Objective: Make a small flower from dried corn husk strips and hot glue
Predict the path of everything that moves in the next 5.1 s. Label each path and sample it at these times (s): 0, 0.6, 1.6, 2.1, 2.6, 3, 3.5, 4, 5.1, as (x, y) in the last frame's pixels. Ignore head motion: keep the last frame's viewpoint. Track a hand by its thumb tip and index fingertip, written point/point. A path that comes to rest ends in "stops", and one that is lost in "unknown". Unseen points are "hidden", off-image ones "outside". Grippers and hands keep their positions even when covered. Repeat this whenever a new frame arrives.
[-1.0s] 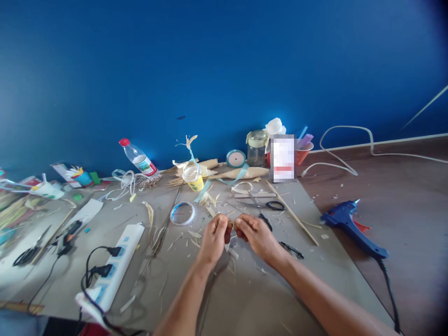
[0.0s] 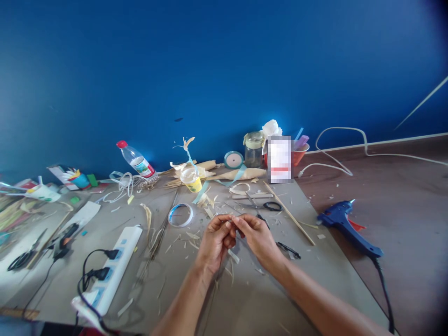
thin stem with corn husk petals: (232, 222) (235, 226) (236, 225) (220, 220) (211, 215) (211, 215) (227, 223) (240, 233) (244, 237)
small corn husk strip: (234, 257) (234, 257) (234, 257) (234, 257) hidden hidden hidden (245, 229) (249, 233)
left hand: (231, 222)/(232, 219) (234, 227)/(233, 228) (235, 224)/(236, 230) (220, 218)/(218, 223) (210, 214)/(209, 220) (211, 214)/(211, 219) (226, 224)/(223, 229) (242, 233)/(234, 238) (246, 240)/(241, 245)
right hand: (235, 217)/(237, 230) (237, 222)/(231, 223) (241, 223)/(241, 227) (237, 223)/(232, 222) (232, 233)/(222, 227) (224, 260)/(225, 260) (245, 225)/(240, 227) (254, 224)/(245, 228) (254, 229)/(249, 234)

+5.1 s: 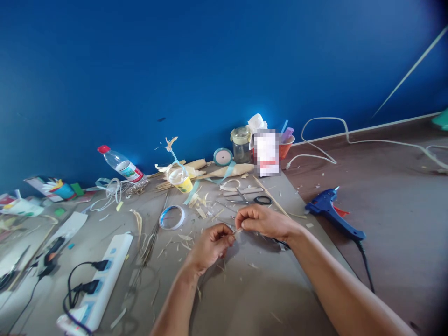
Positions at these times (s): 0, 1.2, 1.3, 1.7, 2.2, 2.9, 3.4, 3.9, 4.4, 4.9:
thin stem with corn husk petals: (234, 234) (225, 226) (225, 226) (223, 225) (231, 230) (229, 230) (222, 230) (220, 231) (228, 232) (230, 235)
small corn husk strip: (238, 231) (234, 242) (234, 242) (234, 242) (234, 242) (234, 242) (234, 242) (234, 242) (232, 227) (236, 231)
left hand: (236, 238)/(231, 243) (225, 225)/(220, 232) (226, 224)/(221, 232) (222, 223)/(221, 230) (230, 232)/(230, 231) (229, 229)/(232, 233) (224, 226)/(228, 229) (221, 228)/(228, 225) (229, 238)/(233, 221) (231, 239)/(235, 232)
right hand: (244, 226)/(239, 231) (232, 219)/(228, 223) (229, 220)/(226, 223) (237, 216)/(239, 224) (239, 218)/(237, 226) (237, 229)/(237, 237) (241, 228)/(241, 238) (235, 234)/(235, 241) (244, 221)/(237, 225) (247, 223)/(239, 230)

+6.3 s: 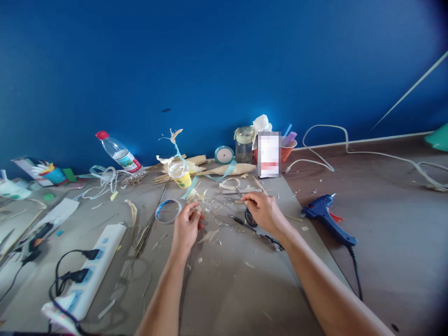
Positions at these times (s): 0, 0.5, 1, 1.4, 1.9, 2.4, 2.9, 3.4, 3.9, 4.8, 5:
thin stem with corn husk petals: (201, 209) (195, 206) (204, 211) (208, 213) (214, 213) (227, 231) (228, 229) (224, 210) (218, 205) (205, 201) (205, 201)
left hand: (202, 210)/(201, 205) (192, 209)/(194, 202) (200, 210)/(206, 208) (204, 209)/(208, 205) (211, 215)/(214, 209) (226, 236)/(232, 231) (225, 233)/(229, 230) (223, 220)/(225, 216) (217, 216)/(219, 212) (206, 210)/(206, 207) (205, 210)/(205, 207)
right hand: (249, 202)/(241, 203) (234, 207)/(230, 210) (236, 207)/(235, 212) (228, 210)/(226, 215) (226, 219)/(231, 228) (233, 229)/(250, 233) (236, 225)/(235, 228) (226, 211)/(227, 215) (234, 213)/(232, 217) (242, 219)/(239, 223) (239, 221)/(236, 223)

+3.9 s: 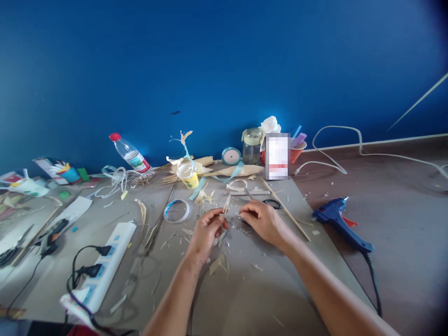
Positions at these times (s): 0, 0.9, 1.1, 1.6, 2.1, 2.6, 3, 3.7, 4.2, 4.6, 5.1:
thin stem with corn husk petals: (226, 205) (213, 201) (214, 201) (213, 201) (213, 200) (216, 202) (217, 204) (230, 214) (234, 218) (236, 219) (228, 215)
left hand: (225, 217)/(227, 212) (215, 210)/(214, 207) (214, 211)/(214, 207) (214, 211)/(213, 207) (215, 211)/(214, 207) (217, 213)/(216, 209) (218, 214)/(218, 211) (227, 220)/(229, 217) (233, 223)/(236, 222) (236, 224)/(239, 224) (229, 218)/(228, 216)
right hand: (243, 214)/(240, 218) (250, 220)/(247, 224) (247, 222)/(244, 224) (241, 223)/(239, 227) (247, 210)/(241, 213) (247, 232)/(247, 236) (244, 227)/(245, 234) (236, 226)/(237, 217) (238, 231)/(236, 223) (235, 228)/(236, 222) (233, 225)/(229, 223)

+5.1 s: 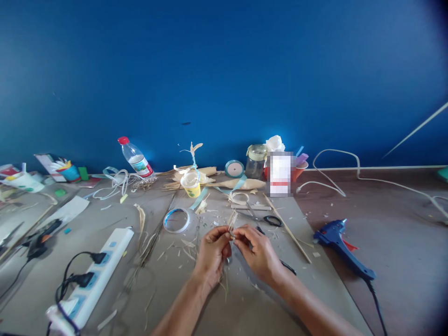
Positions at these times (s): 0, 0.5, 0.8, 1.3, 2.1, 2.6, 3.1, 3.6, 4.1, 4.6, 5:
thin stem with corn husk petals: (232, 230) (236, 232) (239, 233) (240, 233) (239, 236) (240, 237) (236, 232) (240, 233) (241, 233) stops
left hand: (233, 233)/(232, 231) (236, 236)/(235, 233) (238, 239)/(240, 237) (238, 240)/(239, 238) (240, 241)/(242, 243) (241, 242)/(241, 245) (237, 234)/(234, 242) (241, 238)/(239, 244) (239, 240)/(243, 243) (244, 246)/(243, 248) (245, 245)/(243, 246)
right hand: (236, 241)/(232, 239) (242, 235)/(240, 239) (243, 236)/(241, 240) (243, 236)/(241, 241) (244, 237)/(244, 242) (243, 238)/(244, 243) (242, 236)/(239, 234) (241, 236)/(241, 241) (242, 235)/(244, 241) stops

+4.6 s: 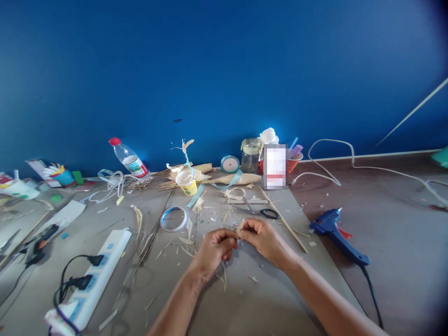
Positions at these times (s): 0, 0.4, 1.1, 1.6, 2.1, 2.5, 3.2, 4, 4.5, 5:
blue hot glue gun: (333, 230) (333, 230) (333, 230) (333, 230) (333, 230) (333, 230) (333, 230) (289, 237) (260, 241) (257, 248)
thin stem with corn husk petals: (238, 231) (238, 231) (237, 230) (235, 228) (237, 231) (235, 228) (226, 216) (227, 219) (219, 216) (221, 216)
left hand: (239, 240)/(239, 242) (240, 239)/(238, 240) (239, 236)/(236, 238) (237, 234)/(234, 237) (239, 236)/(237, 237) (236, 233)/(235, 233) (227, 225)/(226, 224) (227, 228)/(226, 230) (220, 225)/(222, 226) (221, 225)/(224, 227)
right hand: (239, 233)/(240, 238) (239, 232)/(240, 237) (238, 233)/(239, 236) (237, 230)/(237, 233) (239, 227)/(242, 235) (242, 226)/(242, 233) (254, 244)/(253, 240) unknown

